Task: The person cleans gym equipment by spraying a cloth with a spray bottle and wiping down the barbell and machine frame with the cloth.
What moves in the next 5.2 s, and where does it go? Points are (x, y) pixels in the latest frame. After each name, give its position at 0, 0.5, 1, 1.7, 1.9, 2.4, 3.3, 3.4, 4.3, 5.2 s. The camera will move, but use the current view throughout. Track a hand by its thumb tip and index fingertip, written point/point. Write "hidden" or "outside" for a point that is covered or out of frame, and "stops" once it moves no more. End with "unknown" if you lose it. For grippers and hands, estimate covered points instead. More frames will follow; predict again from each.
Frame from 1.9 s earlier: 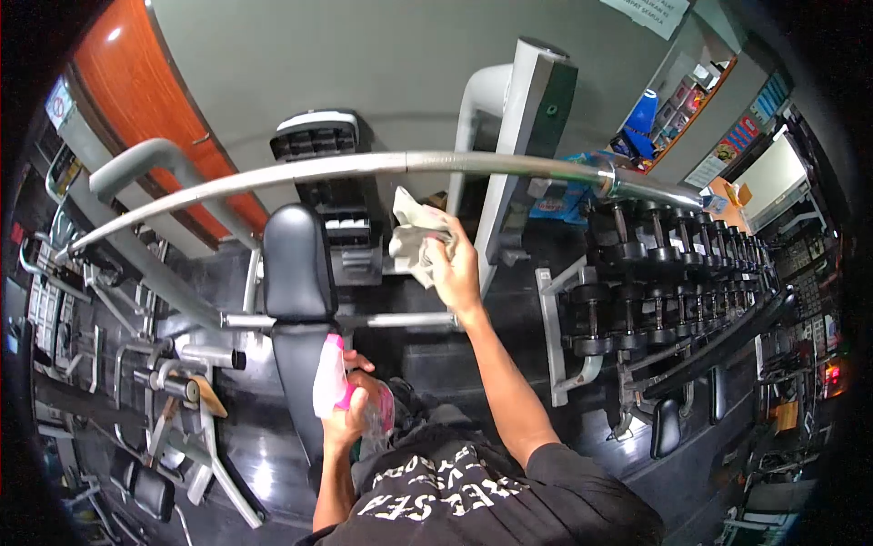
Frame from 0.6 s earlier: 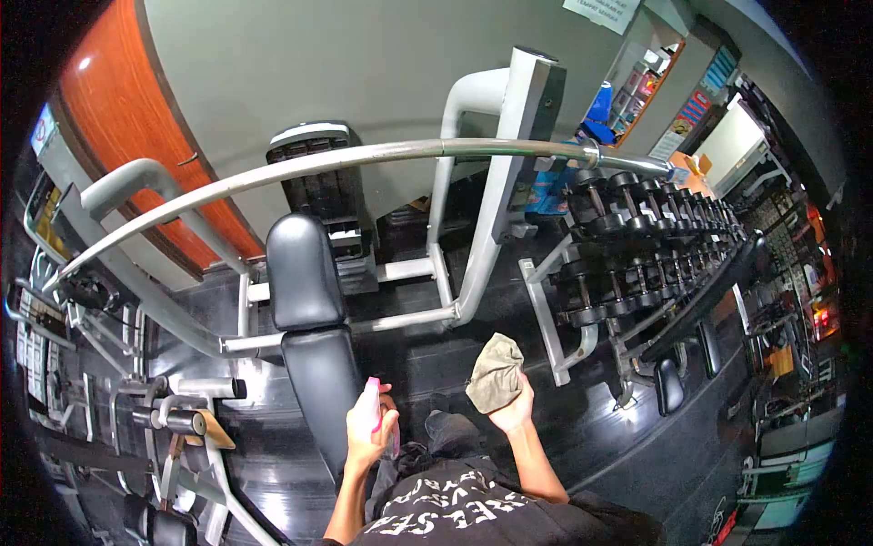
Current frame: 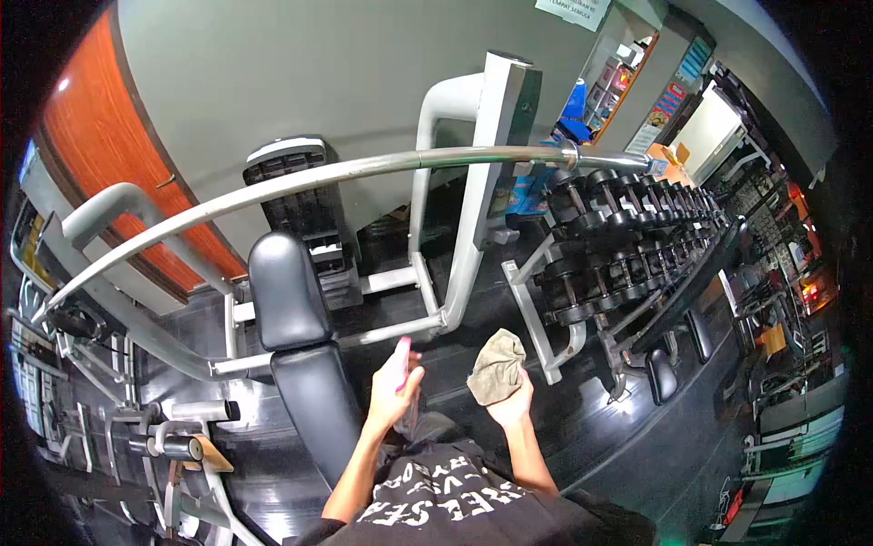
spray bottle with pink nozzle: (402, 377) (427, 309) (421, 298) (342, 271) (345, 271) (367, 276) (347, 260) (344, 263) (351, 275) (354, 282)
beige cleaning cloth: (496, 367) (497, 310) (453, 191) (457, 266) (461, 250) (470, 213) (462, 248) (461, 270) (463, 313) (440, 237)
left hand: (422, 366)/(408, 333) (448, 299)/(444, 296) (439, 295)/(437, 282) (359, 268)/(358, 261) (361, 269)/(361, 264) (385, 275)/(384, 269) (366, 258)/(367, 250) (362, 262)/(363, 253) (369, 276)/(370, 269) (371, 285)/(374, 277)
right hand: (521, 360)/(503, 347) (520, 306)/(506, 291) (463, 207)/(454, 185) (435, 271)/(442, 269) (433, 222)/(436, 223) (451, 222)/(458, 211) (450, 257)/(455, 240) (448, 275)/(451, 263) (474, 310)/(481, 302) (440, 251)/(437, 232)

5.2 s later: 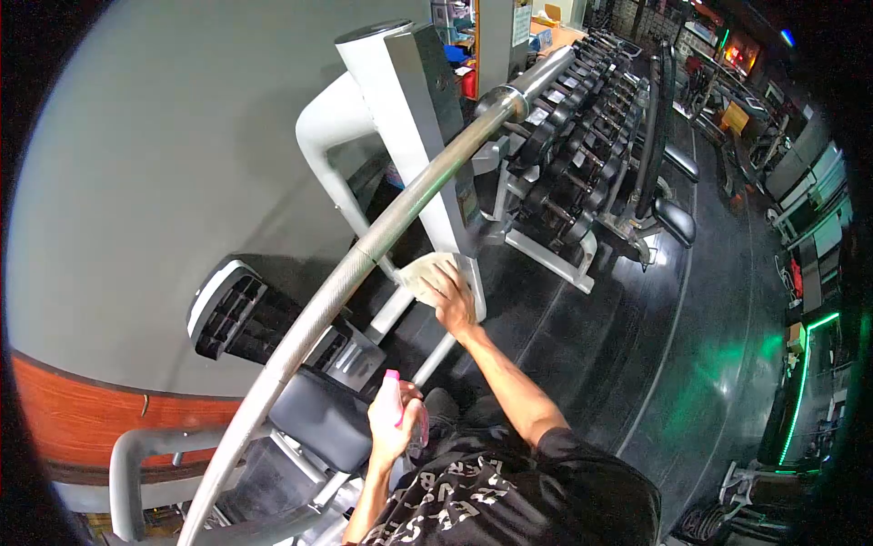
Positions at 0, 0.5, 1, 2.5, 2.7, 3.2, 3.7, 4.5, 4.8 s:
spray bottle with pink nozzle: (396, 405) (389, 413) (404, 398) (393, 412) (411, 400) (427, 387) (424, 380) (461, 352) (514, 306)
beige cleaning cloth: (428, 277) (460, 319) (382, 180) (467, 327) (492, 312) (470, 270) (464, 334) (535, 287) (568, 253)
left hand: (414, 397)/(409, 384) (406, 404)/(401, 391) (424, 390)/(419, 376) (416, 406)/(409, 391) (432, 396)/(427, 381) (450, 383)/(444, 370) (445, 372)/(438, 353) (498, 357)/(472, 321) (546, 300)/(508, 272)
right hand: (438, 290)/(422, 276) (467, 320)/(462, 316) (383, 203)/(374, 186) (468, 322)/(463, 315) (495, 302)/(494, 295) (465, 285)/(473, 262) (470, 324)/(466, 315) (556, 286)/(538, 269) (597, 243)/(571, 231)

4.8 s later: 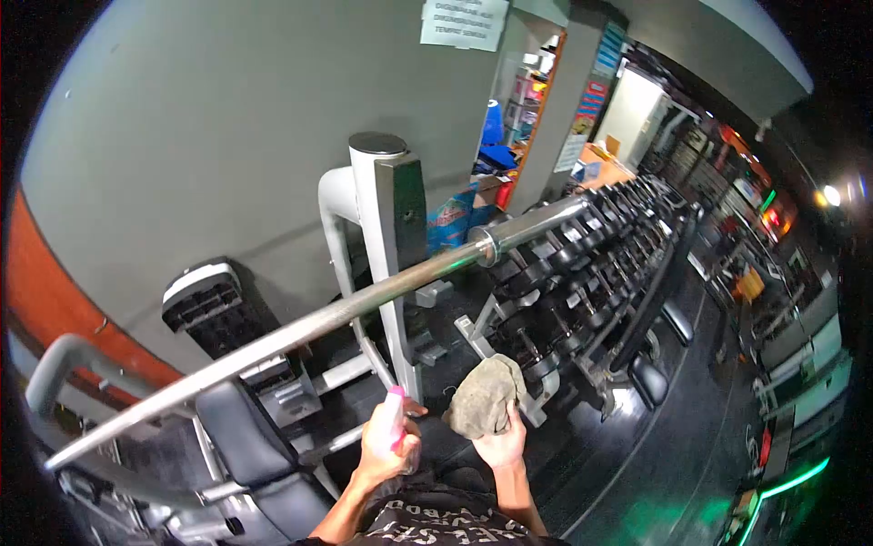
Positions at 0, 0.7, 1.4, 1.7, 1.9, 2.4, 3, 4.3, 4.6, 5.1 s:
spray bottle with pink nozzle: (394, 426) (448, 362) (437, 361) (413, 377) (395, 396) (377, 406) (373, 406) (416, 423) (429, 427) (454, 462)
beige cleaning cloth: (484, 397) (513, 332) (400, 202) (426, 275) (444, 188) (408, 275) (410, 275) (463, 314) (426, 307) (437, 313)
left hand: (420, 434)/(407, 397) (473, 345)/(461, 343) (465, 347)/(446, 337) (440, 367)/(424, 357) (421, 383)/(399, 369) (404, 392)/(381, 381) (394, 392)/(377, 381) (442, 411)/(426, 404) (451, 408)/(432, 405) (471, 440)/(447, 438)
right hand: (515, 398)/(497, 379) (542, 326)/(512, 315) (437, 220)/(397, 186) (463, 270)/(423, 254) (476, 187)/(446, 147) (446, 273)/(413, 254) (444, 272)/(416, 254) (472, 320)/(466, 304) (440, 327)/(427, 320) (441, 342)/(424, 330)

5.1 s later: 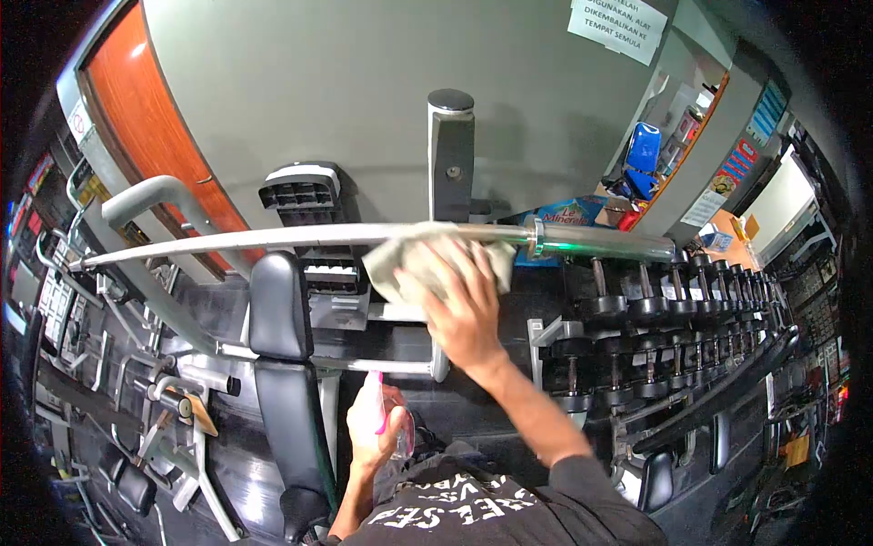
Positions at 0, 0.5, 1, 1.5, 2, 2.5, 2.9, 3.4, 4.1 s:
spray bottle with pink nozzle: (381, 409) (355, 407) (349, 376) (404, 362) (398, 385) (362, 391) (369, 387) (373, 389) (365, 396)
beige cleaning cloth: (430, 266) (449, 265) (503, 308) (501, 360) (433, 280) (439, 288) (441, 304) (464, 309) (440, 332)
left hand: (405, 401)/(393, 388) (376, 402)/(370, 385) (372, 382)/(370, 368) (425, 366)/(417, 358) (421, 385)/(416, 378) (385, 381)/(376, 367) (390, 379)/(384, 375) (396, 385)/(390, 376) (386, 388)/(380, 382)
right hand: (423, 295)/(407, 273) (420, 287)/(421, 268) (520, 323)/(514, 282) (517, 359)/(524, 350) (430, 298)/(421, 269) (457, 302)/(457, 286) (455, 301)/(452, 300) (476, 299)/(468, 299) (457, 330)/(449, 321)

